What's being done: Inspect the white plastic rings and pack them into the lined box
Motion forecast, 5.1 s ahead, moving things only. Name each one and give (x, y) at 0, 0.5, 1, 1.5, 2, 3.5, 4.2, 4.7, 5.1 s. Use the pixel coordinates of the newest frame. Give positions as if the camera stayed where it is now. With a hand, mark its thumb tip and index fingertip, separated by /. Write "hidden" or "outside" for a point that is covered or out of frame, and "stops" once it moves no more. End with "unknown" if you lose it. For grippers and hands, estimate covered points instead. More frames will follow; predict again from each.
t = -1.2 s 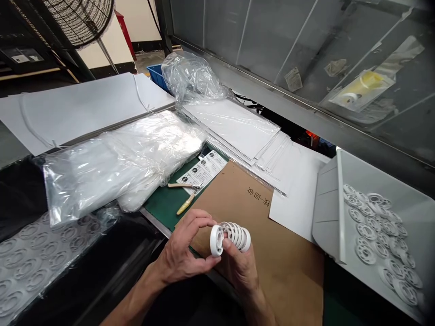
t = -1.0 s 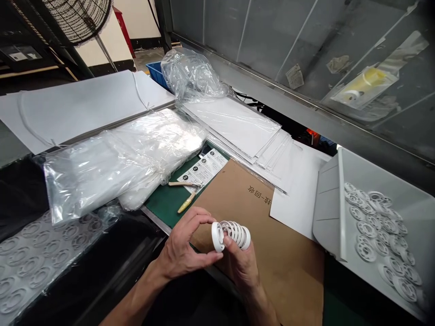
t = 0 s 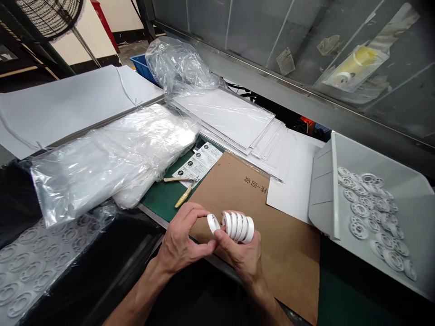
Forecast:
stack of white plastic rings: (238, 226) (242, 216) (253, 222) (315, 298) (324, 270) (247, 227) (262, 231) (277, 230) (268, 232)
white plastic ring: (213, 225) (213, 231) (213, 224) (295, 255) (342, 285) stops
white plastic ring: hidden hidden hidden hidden hidden (237, 204) (243, 185) (258, 221) (255, 233)
left hand: (209, 231)/(209, 218) (216, 240)/(210, 222) (212, 231)/(209, 214) (307, 268)/(316, 251) (281, 245)/(290, 235) (226, 221)/(227, 219) (244, 193)/(251, 185) (254, 234)/(268, 210) (252, 250)/(262, 222)
right hand: (216, 230)/(225, 217) (224, 212)/(228, 209) (235, 219)/(239, 213) (302, 325)/(282, 266) (306, 269)/(301, 261) (233, 229)/(230, 223) (249, 229)/(247, 227) (260, 227)/(259, 217) (260, 237)/(252, 230)

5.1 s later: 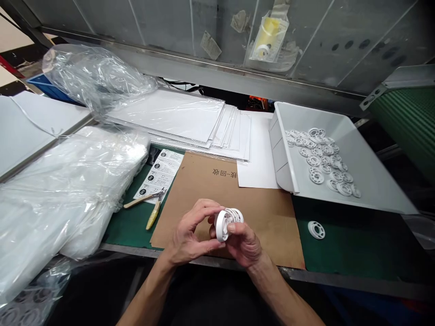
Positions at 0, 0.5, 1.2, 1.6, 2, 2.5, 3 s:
white plastic ring: (222, 225) (208, 217) (205, 220) (206, 221) (202, 223) (207, 223) (207, 226)
left hand: (225, 242)/(225, 212) (211, 230)/(207, 211) (205, 236)/(209, 215) (208, 238)/(209, 216) (198, 240)/(208, 220) (208, 233)/(203, 211) (209, 235)/(206, 215)
right hand: (227, 226)/(221, 222) (220, 224)/(217, 221) (215, 233)/(216, 225) (212, 226)/(214, 217) (219, 221)/(219, 219) (220, 226)/(219, 222) (214, 227)/(217, 212)

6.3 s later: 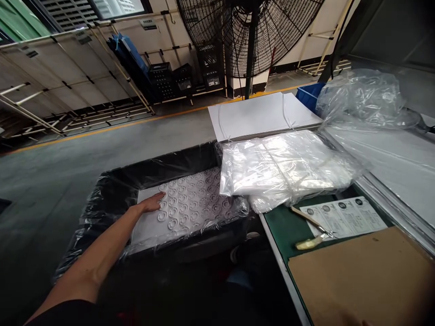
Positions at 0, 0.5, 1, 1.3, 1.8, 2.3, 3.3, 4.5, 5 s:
left hand: (167, 200)/(166, 196) (165, 200)/(163, 199) (181, 184)/(179, 179) outside/(387, 319) outside outside outside outside outside

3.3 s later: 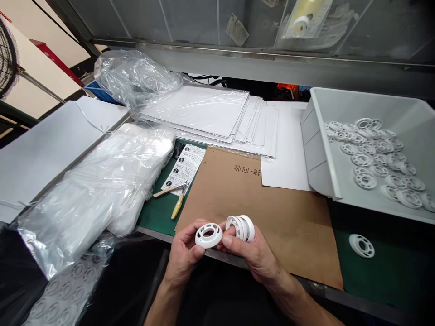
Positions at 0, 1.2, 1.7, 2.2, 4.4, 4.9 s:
stack of white plastic rings: (240, 228) (246, 229) (244, 228) (249, 226) hidden hidden
white plastic ring: (209, 235) (214, 233) (217, 237) (223, 238) outside outside
left hand: (201, 251)/(211, 229) (212, 240)/(210, 224) (218, 249)/(214, 232) (221, 251)/(219, 228) outside outside
right hand: (223, 240)/(224, 244) (224, 239)/(220, 236) (227, 235)/(221, 233) (231, 234)/(226, 235) unknown

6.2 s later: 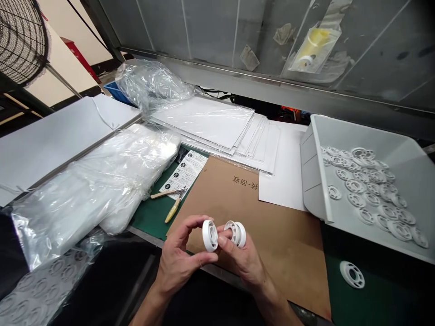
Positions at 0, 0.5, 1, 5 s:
left hand: (217, 257)/(207, 221) (211, 250)/(208, 230) (214, 253)/(212, 232) unknown

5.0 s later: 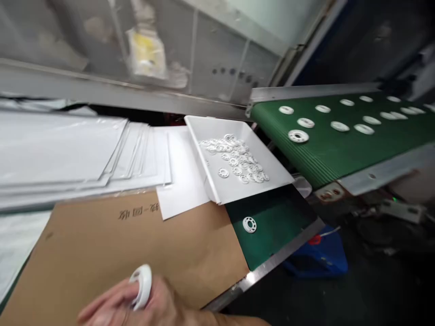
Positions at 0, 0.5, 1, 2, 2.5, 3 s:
stack of white plastic rings: hidden (116, 315) outside outside outside outside

